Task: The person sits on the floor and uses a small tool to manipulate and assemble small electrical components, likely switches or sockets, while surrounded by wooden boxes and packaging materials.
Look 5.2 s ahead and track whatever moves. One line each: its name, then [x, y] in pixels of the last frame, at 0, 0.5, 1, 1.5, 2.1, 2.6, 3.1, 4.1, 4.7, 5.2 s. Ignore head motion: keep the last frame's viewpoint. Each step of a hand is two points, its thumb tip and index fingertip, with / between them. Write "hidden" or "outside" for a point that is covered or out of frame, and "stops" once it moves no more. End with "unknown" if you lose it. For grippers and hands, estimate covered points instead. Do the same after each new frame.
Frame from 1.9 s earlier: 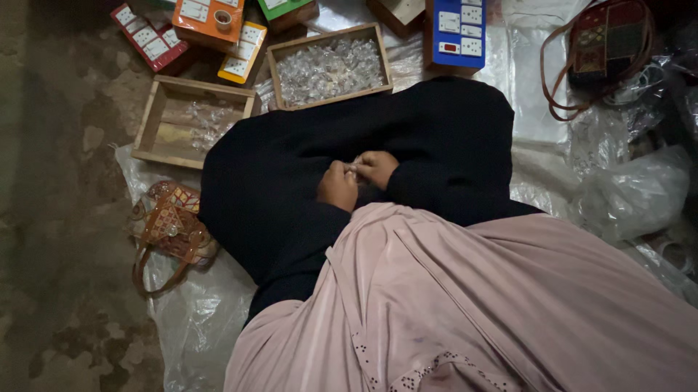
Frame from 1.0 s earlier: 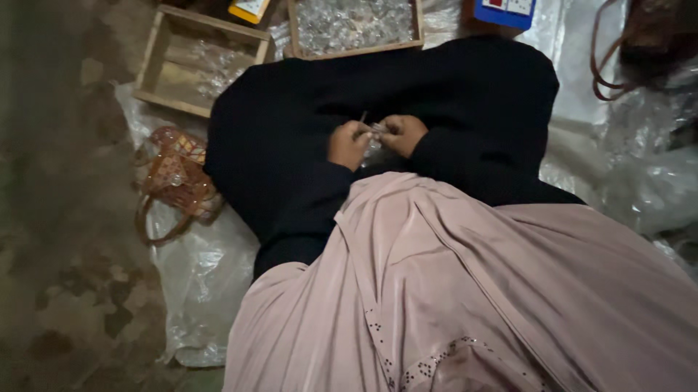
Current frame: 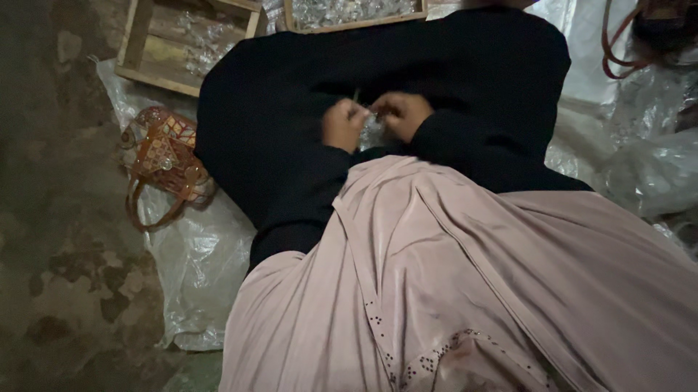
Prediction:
thin metal hand tool: [354, 99] [335, 103] [350, 107] [358, 111] [368, 111] [377, 114] hidden hidden hidden hidden
left hand: [366, 108]/[363, 111] [358, 108]/[350, 113] [365, 109]/[364, 103] [367, 122]/[364, 117] [368, 119]/[368, 116] [371, 123]/[372, 115] [366, 128]/[366, 124] [370, 131]/[368, 130] [372, 123]/[366, 125] [373, 123]/[369, 124]
right hand: [386, 118]/[376, 107] [387, 127]/[370, 114] [385, 115]/[383, 112] [380, 112]/[380, 112] [390, 108]/[386, 107] [387, 102]/[382, 103] [387, 120]/[379, 109] [378, 123]/[374, 119] [378, 117]/[378, 115] [383, 126]/[382, 123]

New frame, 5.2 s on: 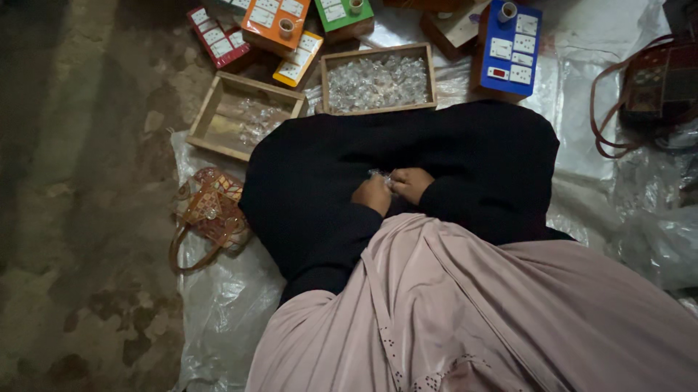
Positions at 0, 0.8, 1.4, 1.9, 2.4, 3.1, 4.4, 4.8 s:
thin metal hand tool: hidden [387, 176] hidden hidden [368, 165] [379, 167] [389, 169] [336, 147]
left hand: [384, 184]/[380, 186] [382, 183]/[378, 186] [389, 184]/[388, 186] [373, 180]/[371, 181] [366, 171]/[361, 177] [383, 182]/[379, 178] [388, 181]/[382, 179] [353, 160]/[352, 158]
right hand: [393, 187]/[392, 185] [392, 187]/[392, 186] [396, 185]/[390, 177] [390, 183]/[390, 180] [393, 191]/[389, 188] [391, 178]/[391, 179] [391, 182]/[393, 178] [398, 166]/[393, 157]

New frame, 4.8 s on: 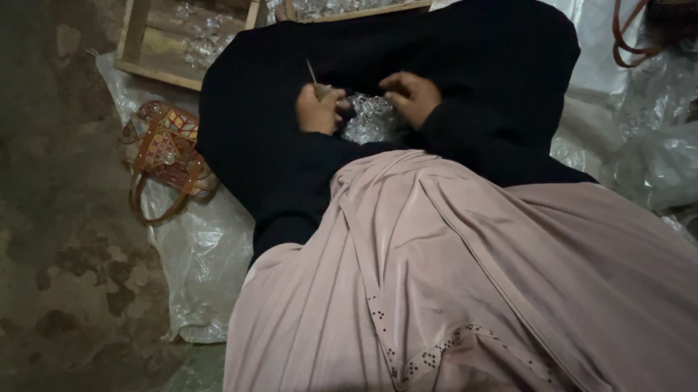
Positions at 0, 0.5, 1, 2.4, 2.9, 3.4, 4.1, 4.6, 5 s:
thin metal hand tool: [312, 75] [365, 88] [371, 93] [362, 94] [370, 98] [362, 96] hidden hidden hidden
left hand: [333, 91]/[332, 89] [352, 90]/[354, 85] [376, 108]/[373, 104] [370, 113]/[366, 110] [373, 110]/[370, 105] [365, 107]/[363, 103] [371, 114]/[368, 109] [373, 106]/[375, 105] [376, 104]/[373, 103]
right hand: [387, 96]/[382, 85] [386, 99]/[384, 90] [381, 104]/[381, 98] [380, 103]/[377, 104] [379, 99]/[379, 102] [377, 112]/[377, 111] [386, 91]/[384, 91] [395, 87]/[396, 86] [379, 105]/[376, 100]

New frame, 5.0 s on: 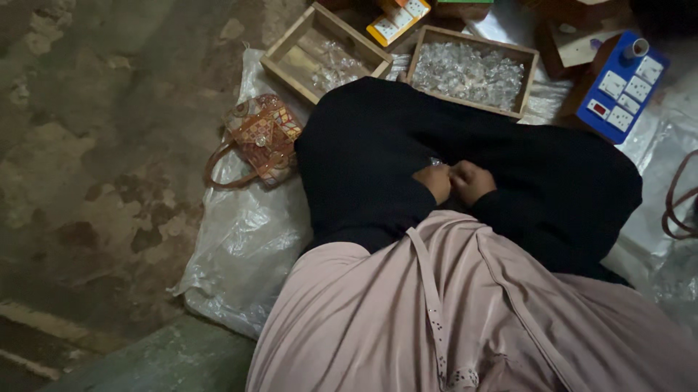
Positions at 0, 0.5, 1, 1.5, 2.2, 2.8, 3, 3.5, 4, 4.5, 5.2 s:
thin metal hand tool: hidden hidden hidden [454, 167] [445, 157] [449, 167] [457, 168] [453, 177] [459, 170] [444, 162] [420, 146]
left hand: [450, 174]/[447, 173] [448, 175]/[442, 174] [445, 172]/[438, 170] [455, 177]/[446, 177] [451, 178]/[451, 176] [450, 178]/[444, 177] [453, 178]/[446, 179] [449, 184]/[444, 181] [451, 183]/[447, 178] [446, 175]/[444, 175] [432, 158]/[427, 165]
right hand: [453, 176]/[451, 171] [456, 178]/[456, 177] [453, 188]/[450, 187] [455, 184]/[451, 178] [465, 174]/[465, 169] [456, 179]/[454, 178] [454, 179]/[452, 179] [454, 182]/[454, 180] [454, 180]/[453, 179] [453, 185]/[453, 182] [445, 179]/[439, 164]

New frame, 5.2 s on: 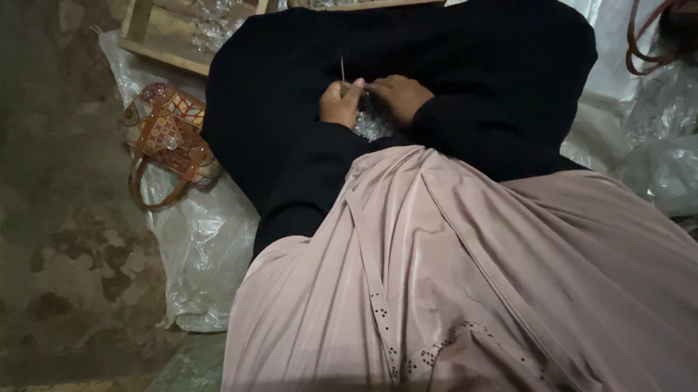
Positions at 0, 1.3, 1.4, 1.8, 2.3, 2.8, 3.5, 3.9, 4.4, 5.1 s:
thin metal hand tool: [342, 73] [378, 78] [379, 80] [380, 86] [367, 83] [372, 91] [388, 108] [379, 92] hidden hidden
left hand: [361, 82]/[357, 92] [388, 93]/[382, 84] [390, 97]/[384, 84] [391, 101]/[386, 95] [378, 102]/[374, 98] [373, 109]/[373, 106] [381, 121]/[377, 112] [376, 111]/[373, 106] stops
right hand: [382, 102]/[371, 86] [389, 98]/[389, 91] [392, 92]/[389, 87] [394, 90]/[394, 93] [389, 89]/[389, 92] [384, 106]/[383, 105] [385, 114]/[384, 111] [386, 107]/[384, 106] [397, 83]/[392, 87] [393, 101]/[389, 93]

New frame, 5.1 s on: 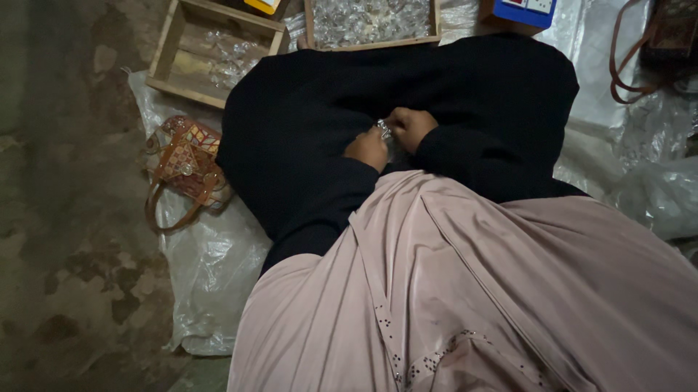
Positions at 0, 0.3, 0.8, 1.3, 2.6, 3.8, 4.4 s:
thin metal hand tool: hidden hidden [382, 120] [355, 111] [368, 111] [358, 114] [342, 100]
left hand: [378, 138]/[378, 133] [379, 132]/[376, 130] [377, 133]/[369, 134] [353, 117]/[352, 123] [372, 128]/[371, 125] [359, 128]/[357, 124] [355, 115]/[356, 117]
right hand: [394, 128]/[390, 121] [385, 130]/[382, 125] [384, 134]/[388, 132] [390, 155]/[390, 152] [384, 131]/[385, 130] [388, 133]/[384, 137] [398, 115]/[393, 109]

